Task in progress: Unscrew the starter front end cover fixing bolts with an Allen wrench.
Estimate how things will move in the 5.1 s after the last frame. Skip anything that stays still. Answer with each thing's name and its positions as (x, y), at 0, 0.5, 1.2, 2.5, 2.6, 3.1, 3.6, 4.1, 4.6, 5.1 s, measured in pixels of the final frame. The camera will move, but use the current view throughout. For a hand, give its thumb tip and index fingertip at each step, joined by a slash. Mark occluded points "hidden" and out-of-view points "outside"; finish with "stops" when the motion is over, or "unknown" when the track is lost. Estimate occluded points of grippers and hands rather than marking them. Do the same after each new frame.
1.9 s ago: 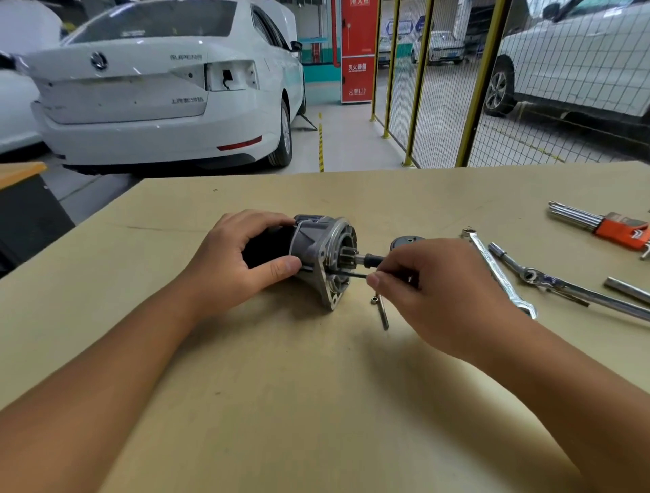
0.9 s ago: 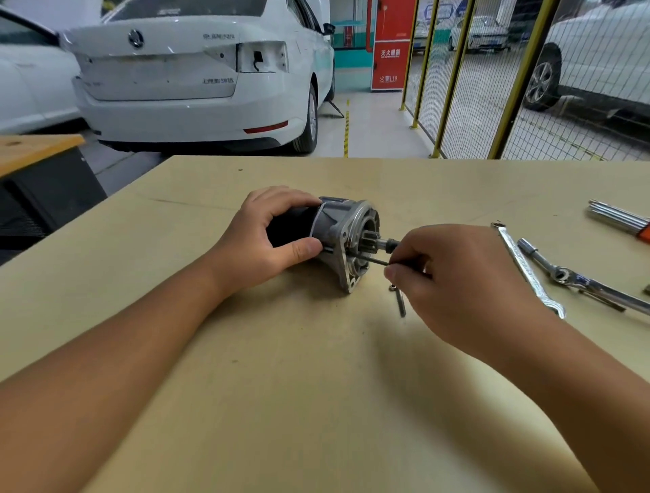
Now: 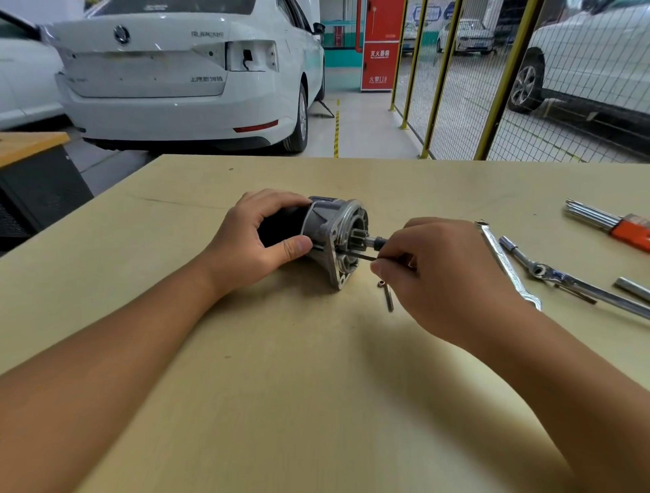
Allen wrench: (365, 257) (366, 262) (358, 258) (374, 264) (371, 262) (376, 265) (365, 263) (365, 264) (368, 264) (374, 265)
black and silver starter motor: (318, 232) (317, 232) (317, 231) (329, 236) stops
left hand: (311, 241)/(308, 205) (301, 236)/(311, 203) (308, 249)/(315, 201) (313, 260)/(329, 209) (313, 257)/(329, 209) (324, 247)/(330, 196) stops
right hand: (376, 258)/(383, 271) (369, 268)/(378, 278) (366, 258)/(377, 281) (375, 270)/(386, 272) (374, 263)/(385, 271) (380, 268)/(394, 279) (370, 254)/(391, 286) (362, 268)/(380, 274) (375, 257)/(380, 267) (391, 253)/(407, 289)

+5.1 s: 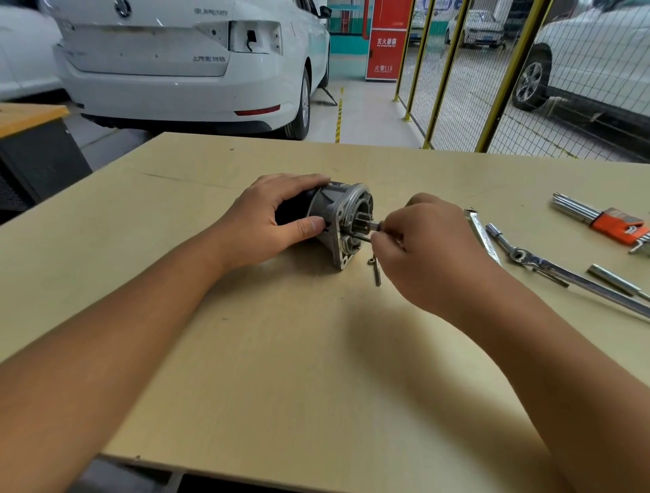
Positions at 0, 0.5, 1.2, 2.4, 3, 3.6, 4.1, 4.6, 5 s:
right hand: (381, 229)/(393, 261) (365, 232)/(376, 240) (363, 240)/(375, 252) (379, 244)/(372, 260) (363, 238)/(373, 253) (371, 233)/(375, 257) (370, 239)/(376, 250) (372, 239)/(372, 259) (362, 240)/(371, 248)

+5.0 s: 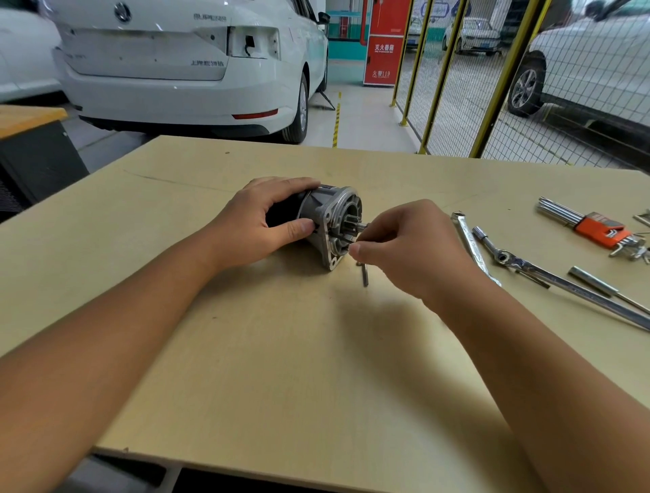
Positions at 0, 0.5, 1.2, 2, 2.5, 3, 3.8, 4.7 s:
left hand: (310, 224)/(315, 182) (309, 223)/(315, 181) (309, 223)/(314, 181) (308, 224)/(315, 182) (308, 224)/(314, 181) (309, 223)/(315, 182) (289, 218)/(308, 186) (291, 223)/(308, 187)
right hand: (349, 242)/(357, 249) (373, 241)/(367, 252) (354, 251)/(368, 264) (364, 241)/(370, 264) (353, 251)/(370, 250) (358, 242)/(365, 259) (359, 234)/(367, 261) (360, 235)/(364, 257)

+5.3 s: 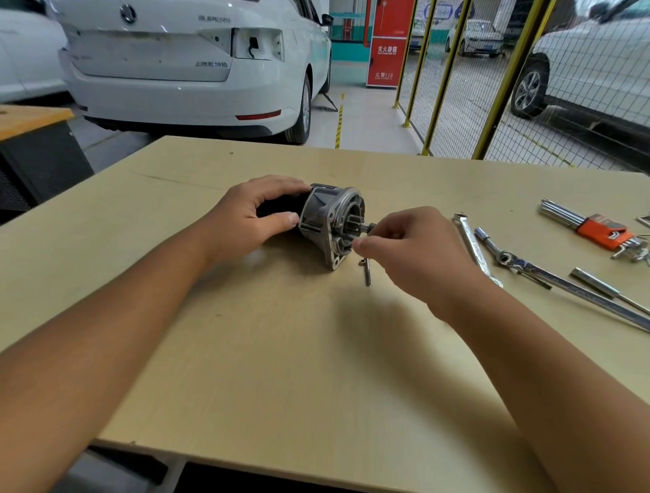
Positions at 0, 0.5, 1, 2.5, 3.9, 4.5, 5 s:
right hand: (360, 242)/(366, 255) (363, 244)/(366, 254) (369, 254)/(368, 262) (354, 252)/(366, 256) (372, 228)/(373, 250) (358, 243)/(364, 250) (365, 246)/(372, 263)

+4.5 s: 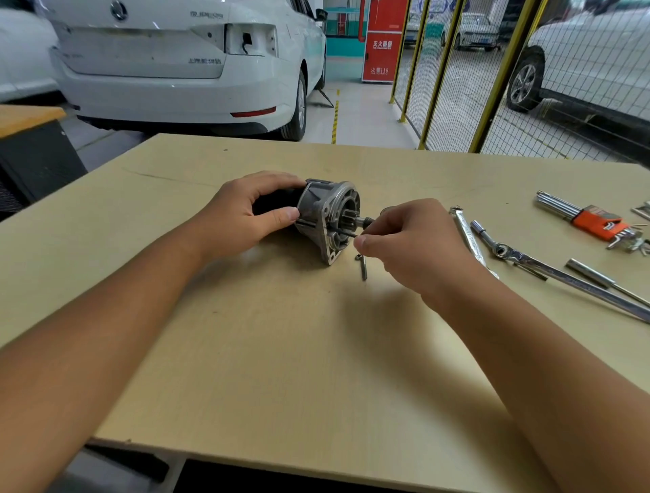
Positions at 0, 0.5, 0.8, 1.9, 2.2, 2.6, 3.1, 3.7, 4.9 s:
right hand: (354, 237)/(360, 244) (361, 240)/(368, 257) (356, 242)/(363, 254) (359, 237)/(367, 246) (353, 239)/(366, 245) (371, 238)/(369, 255) (362, 244)/(367, 249) (359, 233)/(362, 250) (358, 235)/(363, 253)

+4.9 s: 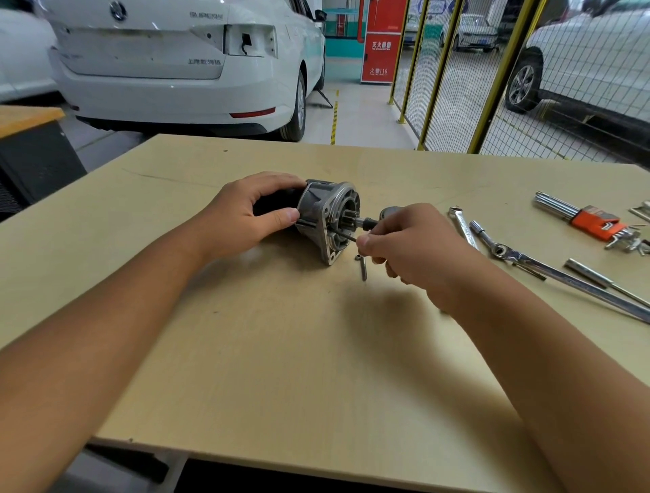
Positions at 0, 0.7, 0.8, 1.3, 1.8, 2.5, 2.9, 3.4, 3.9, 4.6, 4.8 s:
left hand: (294, 214)/(309, 184) (293, 214)/(308, 184) (293, 214)/(308, 185) (294, 213)/(308, 185) (294, 213)/(309, 185) (295, 213)/(306, 186) (307, 208)/(306, 187) (310, 220)/(308, 185) (310, 223)/(310, 185) (309, 217)/(308, 186) (308, 217)/(307, 186)
right hand: (357, 235)/(363, 253) (367, 239)/(362, 244) (362, 239)/(360, 244) (352, 244)/(357, 246) (366, 238)/(363, 254) (359, 232)/(359, 247) (359, 225)/(357, 239) (362, 231)/(356, 244) (360, 228)/(355, 242) (360, 226)/(356, 239) (359, 223)/(357, 236)

